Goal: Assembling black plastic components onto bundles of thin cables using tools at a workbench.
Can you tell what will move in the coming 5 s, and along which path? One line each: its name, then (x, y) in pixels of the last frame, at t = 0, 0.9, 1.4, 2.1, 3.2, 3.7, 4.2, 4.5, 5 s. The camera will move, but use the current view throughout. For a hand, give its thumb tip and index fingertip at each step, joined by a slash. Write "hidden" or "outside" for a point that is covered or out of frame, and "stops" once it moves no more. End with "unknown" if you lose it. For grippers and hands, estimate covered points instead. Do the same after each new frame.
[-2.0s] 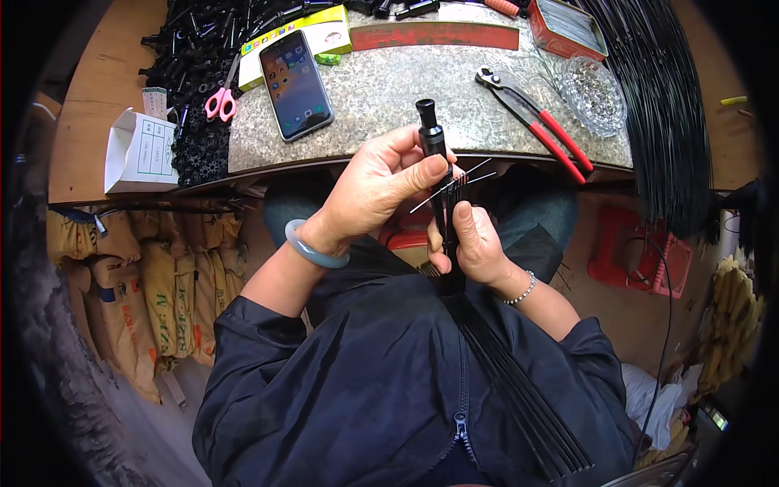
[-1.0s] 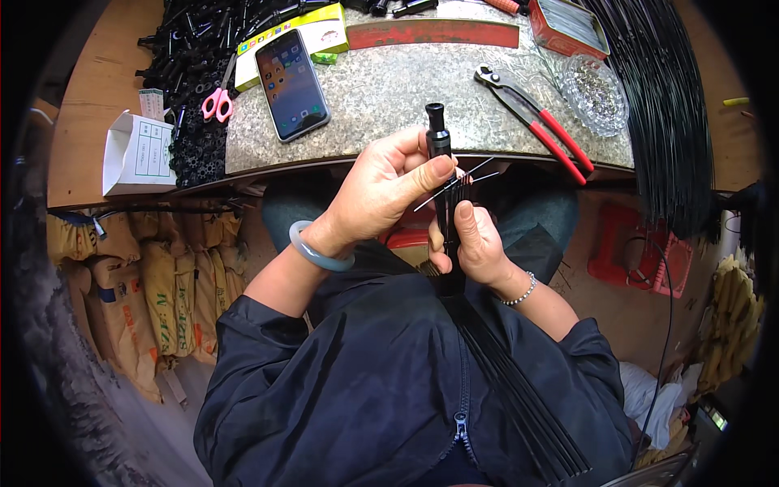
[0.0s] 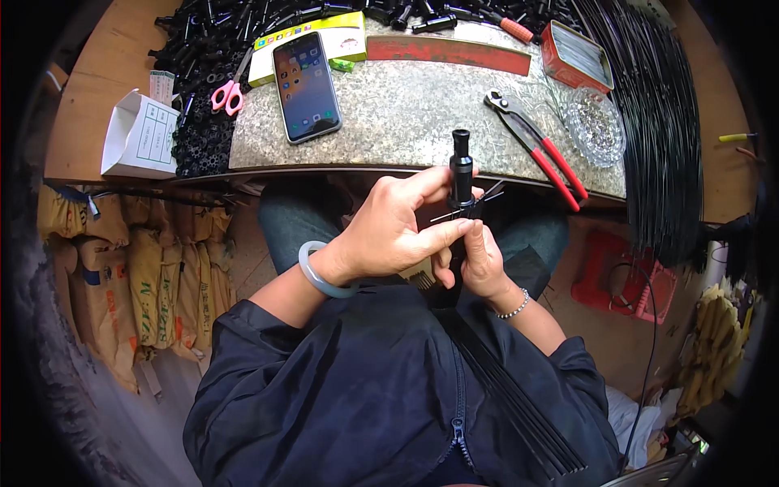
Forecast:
bundle of thin black ribs with plastic sleeve: (460, 237) (484, 212) (445, 173) (422, 180) (421, 185) (422, 187) (423, 187) (419, 186) (407, 179)
left hand: (460, 228)/(469, 174) (463, 180)/(493, 166) (370, 160)/(413, 115) (423, 165)/(419, 132) (431, 166)/(428, 130) (432, 161)/(416, 128) (429, 163)/(412, 128) (430, 165)/(413, 127) (415, 169)/(404, 128)
right hand: (478, 219)/(443, 265) (479, 194)/(456, 235) (466, 172)/(422, 196) (433, 192)/(431, 176) (431, 179)/(425, 176) (435, 183)/(431, 174) (435, 175)/(425, 172) (427, 179)/(420, 173) (418, 192)/(416, 177)

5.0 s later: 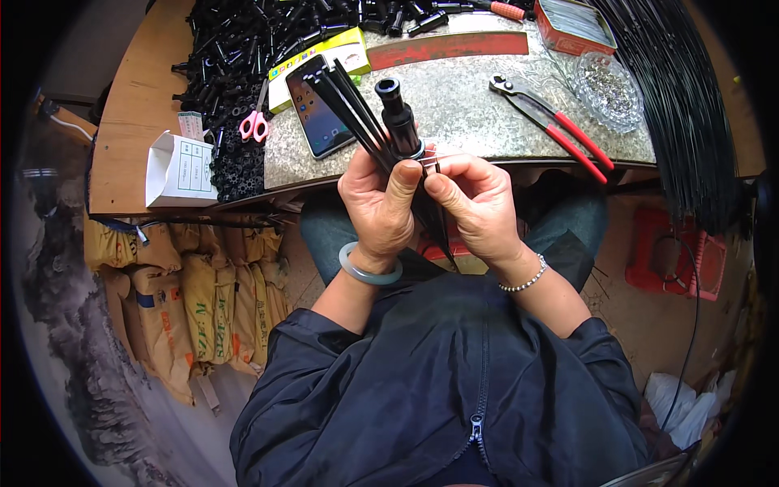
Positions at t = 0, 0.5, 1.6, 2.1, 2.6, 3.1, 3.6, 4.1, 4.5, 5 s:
bundle of thin black ribs with plastic sleeve: (414, 177) (414, 180) (412, 180) (411, 180) (411, 183) (389, 164) (379, 179) (382, 181) (386, 178) (414, 196)
left hand: (416, 166)/(403, 130) (402, 174)/(407, 133) (404, 185)/(412, 137) (402, 190)/(410, 139) (399, 201)/(416, 147) (335, 159)/(409, 99) (430, 158)/(437, 130) (439, 173)/(438, 133) (430, 164)/(439, 133) (449, 187)/(462, 151)
right hand: (427, 188)/(424, 174) (429, 179)/(432, 170) (438, 179)/(434, 179) (432, 190)/(430, 181) (435, 183)/(408, 176) (392, 236)/(405, 214) (411, 272)/(458, 123) (414, 212)/(425, 201) (445, 197)/(426, 180) (451, 184)/(440, 189)

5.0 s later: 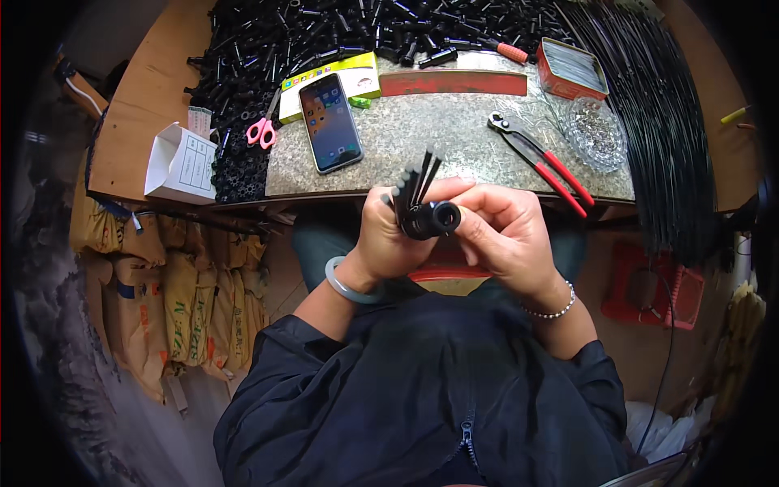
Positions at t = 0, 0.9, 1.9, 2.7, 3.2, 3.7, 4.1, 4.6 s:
bundle of thin black ribs with plastic sleeve: (417, 217) (369, 177) (378, 195) (391, 203) (390, 206) (389, 213) (391, 204) (409, 191)
red-handled pincers: (542, 161) (543, 165) (469, 247) (473, 271) (466, 253) (469, 252) (473, 235) (500, 143)
left hand: (447, 212)/(463, 181) (409, 168)/(422, 145) (424, 193)/(436, 176) (435, 203)/(448, 186) (433, 202)/(445, 185) (425, 205)/(441, 189) (422, 196)/(440, 176) (453, 183)/(459, 167)
right hand: (453, 209)/(442, 213) (541, 203)/(552, 189) (495, 296)/(489, 253) (493, 333)/(474, 303) (483, 289)/(483, 225) (488, 287)/(492, 283) (499, 260)/(514, 241) (452, 235)/(467, 175)

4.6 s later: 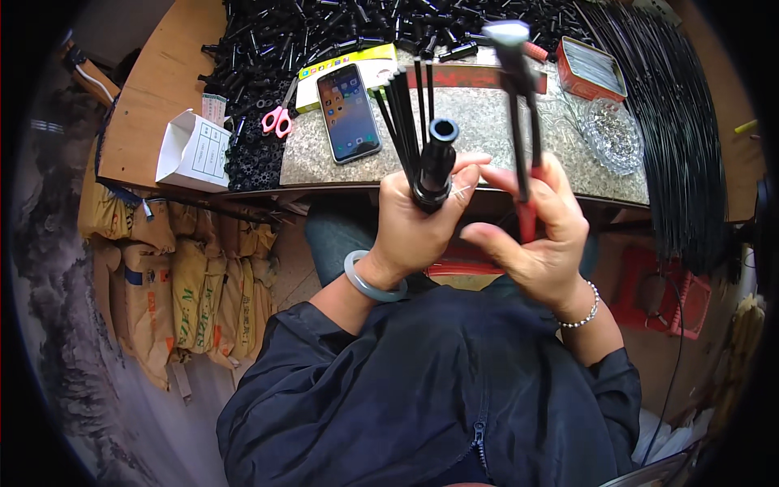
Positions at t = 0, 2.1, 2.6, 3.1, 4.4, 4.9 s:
bundle of thin black ribs with plastic sleeve: (428, 185) (404, 187) (409, 185) (415, 190) (403, 188) (478, 211)
red-handled pincers: (523, 140) (496, 257) (493, 256) (489, 240) (600, 107) (578, 232)
left hand: (474, 178)/(480, 162) (455, 176)/(466, 168) (460, 176)/(471, 166) (460, 178)/(474, 166) (461, 185)/(468, 171) (517, 204)/(524, 197)
right hand: (471, 231)/(489, 171) (523, 336)/(513, 300) (519, 318)/(509, 269) (511, 283)/(502, 225) (617, 131)/(621, 133) (577, 168)/(589, 166)

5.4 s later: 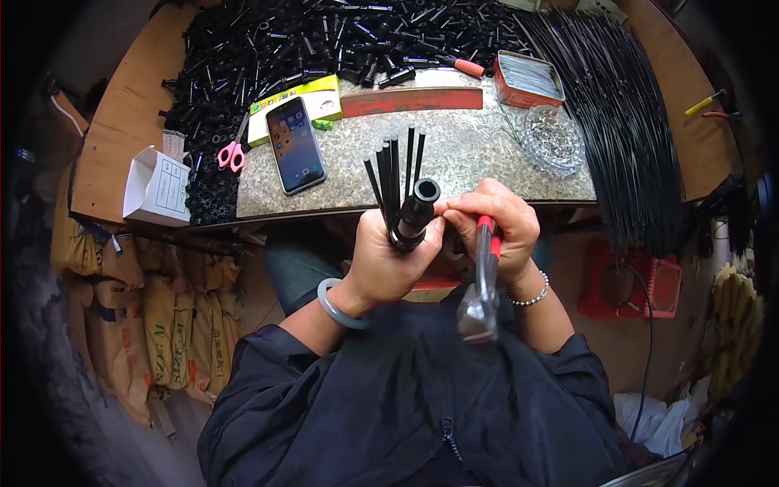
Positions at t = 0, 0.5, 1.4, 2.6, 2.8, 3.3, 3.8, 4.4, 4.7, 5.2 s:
bundle of thin black ribs with plastic sleeve: (405, 231) (393, 216) (335, 199) (354, 200) (347, 203) (254, 224) (525, 290) (479, 212) (458, 270) (460, 232)
red-handled pincers: (484, 274) (455, 326) (442, 178) (446, 233) (437, 229) (480, 168) stops
left hand: (440, 225)/(446, 214) (431, 212)/(444, 191) (381, 183)/(397, 165) (396, 187)/(409, 177) (385, 187)/(395, 172) (288, 200)/(306, 177) (425, 296)/(439, 299) (462, 234)/(471, 198) (259, 193)/(254, 185) (214, 187)/(206, 188)
right hand: (445, 217)/(453, 202) (426, 233)/(438, 218) (450, 246)/(434, 202) (466, 272)/(476, 260) (461, 264)/(468, 246) (457, 240)/(456, 212) (506, 285)/(488, 293) (541, 210)/(488, 171) (586, 240)/(554, 218) (464, 226)/(494, 199)

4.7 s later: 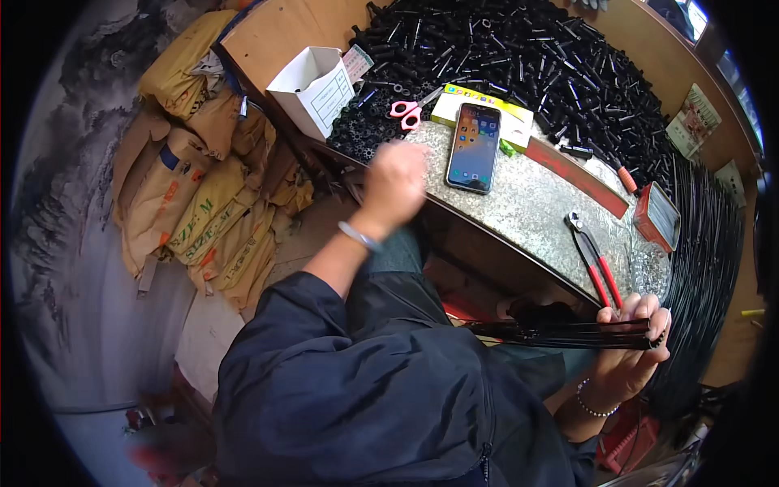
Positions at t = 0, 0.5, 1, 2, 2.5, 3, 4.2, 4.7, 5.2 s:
bundle of thin black ribs with plastic sleeve: (572, 335) (594, 310) (582, 308) (574, 302) (574, 301) (583, 312) (590, 323) (583, 321) (575, 325)
small black notched plastic ring: hidden hidden (606, 170) (645, 260) (642, 256) (631, 271) (625, 273) (620, 273) (611, 281)
left hand: (427, 165)/(426, 155) (366, 125)/(358, 121) (603, 180)/(614, 149) (636, 249)/(654, 236) (635, 250)/(649, 236) (619, 293)/(640, 265) (610, 291)/(646, 253) (612, 284)/(641, 263) (607, 303)/(635, 274)
right hand: (662, 358)/(647, 335) (602, 308)/(623, 300) (579, 297)/(575, 299) (581, 296)/(570, 288) (581, 295)/(570, 287) (573, 294)/(575, 281) (605, 289)/(597, 278) (596, 296)/(588, 292) (592, 298)/(560, 287)

